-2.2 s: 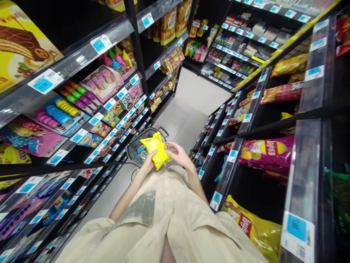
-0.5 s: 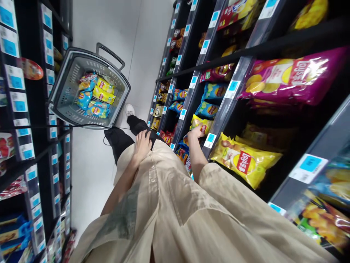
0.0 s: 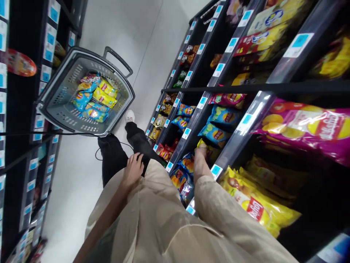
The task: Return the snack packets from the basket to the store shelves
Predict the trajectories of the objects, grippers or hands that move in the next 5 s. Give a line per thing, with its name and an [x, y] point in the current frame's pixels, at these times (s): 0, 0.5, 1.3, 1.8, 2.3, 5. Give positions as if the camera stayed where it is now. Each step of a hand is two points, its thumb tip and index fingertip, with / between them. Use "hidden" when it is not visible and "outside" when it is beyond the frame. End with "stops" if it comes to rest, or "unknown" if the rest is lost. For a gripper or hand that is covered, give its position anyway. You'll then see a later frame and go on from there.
red and white candy packet: [93, 79] [93, 79] [93, 79] [94, 89] [101, 108] hidden
left hand: [141, 162]/[143, 155] [141, 148]/[143, 140] [86, 103]/[77, 94] [100, 113]/[90, 104] [108, 114]/[106, 110] [3, 151]/outside

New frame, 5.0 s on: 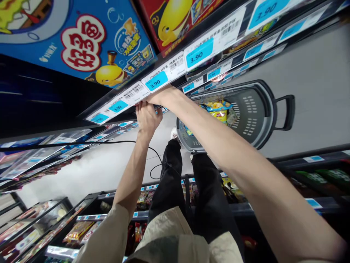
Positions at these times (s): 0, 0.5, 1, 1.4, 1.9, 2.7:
red and white candy packet: hidden [138, 103] [147, 97] hidden hidden hidden
small golden-yellow snack packet: hidden hidden hidden hidden [220, 102] [236, 152]
small whitish snack packet: [232, 118] [232, 118] [232, 118] [232, 118] [233, 135] [233, 173]
left hand: [156, 110]/[154, 103] [155, 113]/[152, 107] [162, 109]/[156, 97] [218, 124]/[218, 119] [216, 107]/[218, 101] [238, 155]/[232, 146]

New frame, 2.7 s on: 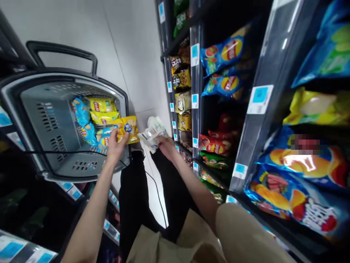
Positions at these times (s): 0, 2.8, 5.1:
small golden-yellow snack packet: [127, 129] [184, 123] [184, 123]
small whitish snack packet: [153, 134] [183, 104] [183, 104]
left hand: [128, 133]/[122, 129] [154, 148]/[158, 145] [115, 171]/[116, 155]
right hand: [156, 138]/[157, 135] [187, 121]/[187, 121] [119, 175]/[129, 160]

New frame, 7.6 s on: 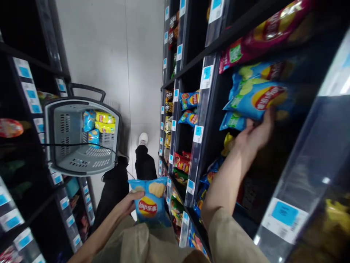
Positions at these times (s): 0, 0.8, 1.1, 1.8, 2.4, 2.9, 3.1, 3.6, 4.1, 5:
blue Lay's chip bag: [261, 99] [246, 81] [248, 80] [255, 78] stops
blue Lay's chip bag: [149, 202] [139, 198] [137, 196] [161, 151] [252, 122] [253, 120] [253, 119] [252, 121] [254, 115] hidden
left hand: [144, 194]/[149, 189] [136, 192]/[142, 179] [135, 193]/[141, 177] [155, 142]/[157, 140] [229, 137]/[240, 118] [238, 122]/[251, 96] [237, 125]/[257, 98] [243, 118]/[254, 75] [237, 102]/[246, 78] [98, 139]/[88, 139]
right hand: [264, 108]/[268, 104] [223, 88]/[231, 76] [229, 82]/[238, 72] [172, 154]/[177, 139] [228, 128]/[243, 128] [233, 124]/[250, 131] [236, 124]/[252, 130] [236, 125]/[249, 132] [236, 126]/[256, 131] [138, 180]/[140, 173]

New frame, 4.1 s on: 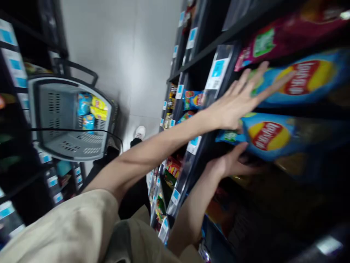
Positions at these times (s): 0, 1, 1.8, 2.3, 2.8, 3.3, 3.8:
blue Lay's chip bag: [271, 137] hidden hidden [256, 133] stops
blue Lay's chip bag: [89, 123] [89, 123] [96, 122] [108, 120] [154, 125] [287, 93] [288, 83]
left hand: [251, 115]/[273, 84] [89, 126]/[79, 124] unknown
right hand: [242, 145]/[267, 156] [124, 176]/[128, 169] [122, 168]/[122, 167] [97, 121]/[111, 112] unknown

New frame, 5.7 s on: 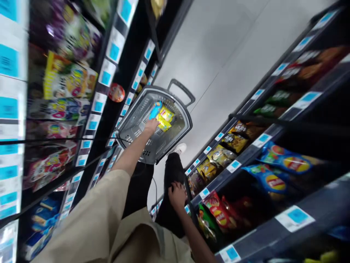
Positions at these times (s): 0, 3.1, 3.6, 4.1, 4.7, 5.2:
blue Lay's chip bag: [155, 113] outside outside hidden hidden hidden
left hand: [161, 128]/[157, 124] outside unknown

